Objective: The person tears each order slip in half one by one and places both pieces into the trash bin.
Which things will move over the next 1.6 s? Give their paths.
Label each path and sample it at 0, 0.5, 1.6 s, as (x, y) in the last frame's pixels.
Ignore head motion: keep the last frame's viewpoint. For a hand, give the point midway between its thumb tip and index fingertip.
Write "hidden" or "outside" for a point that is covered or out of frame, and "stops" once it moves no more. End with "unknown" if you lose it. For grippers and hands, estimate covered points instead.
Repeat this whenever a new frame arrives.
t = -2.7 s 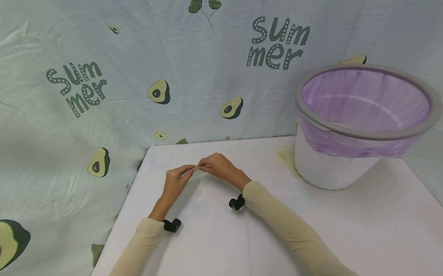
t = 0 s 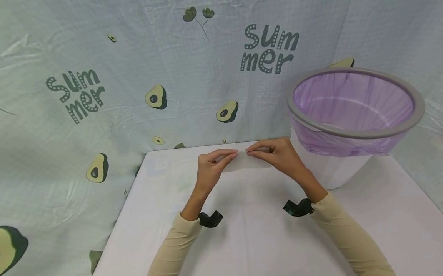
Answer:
white paper order slip: (243, 160) (249, 156) (260, 142)
left hand: (234, 154) (240, 148) (258, 130)
right hand: (246, 153) (255, 149) (287, 136)

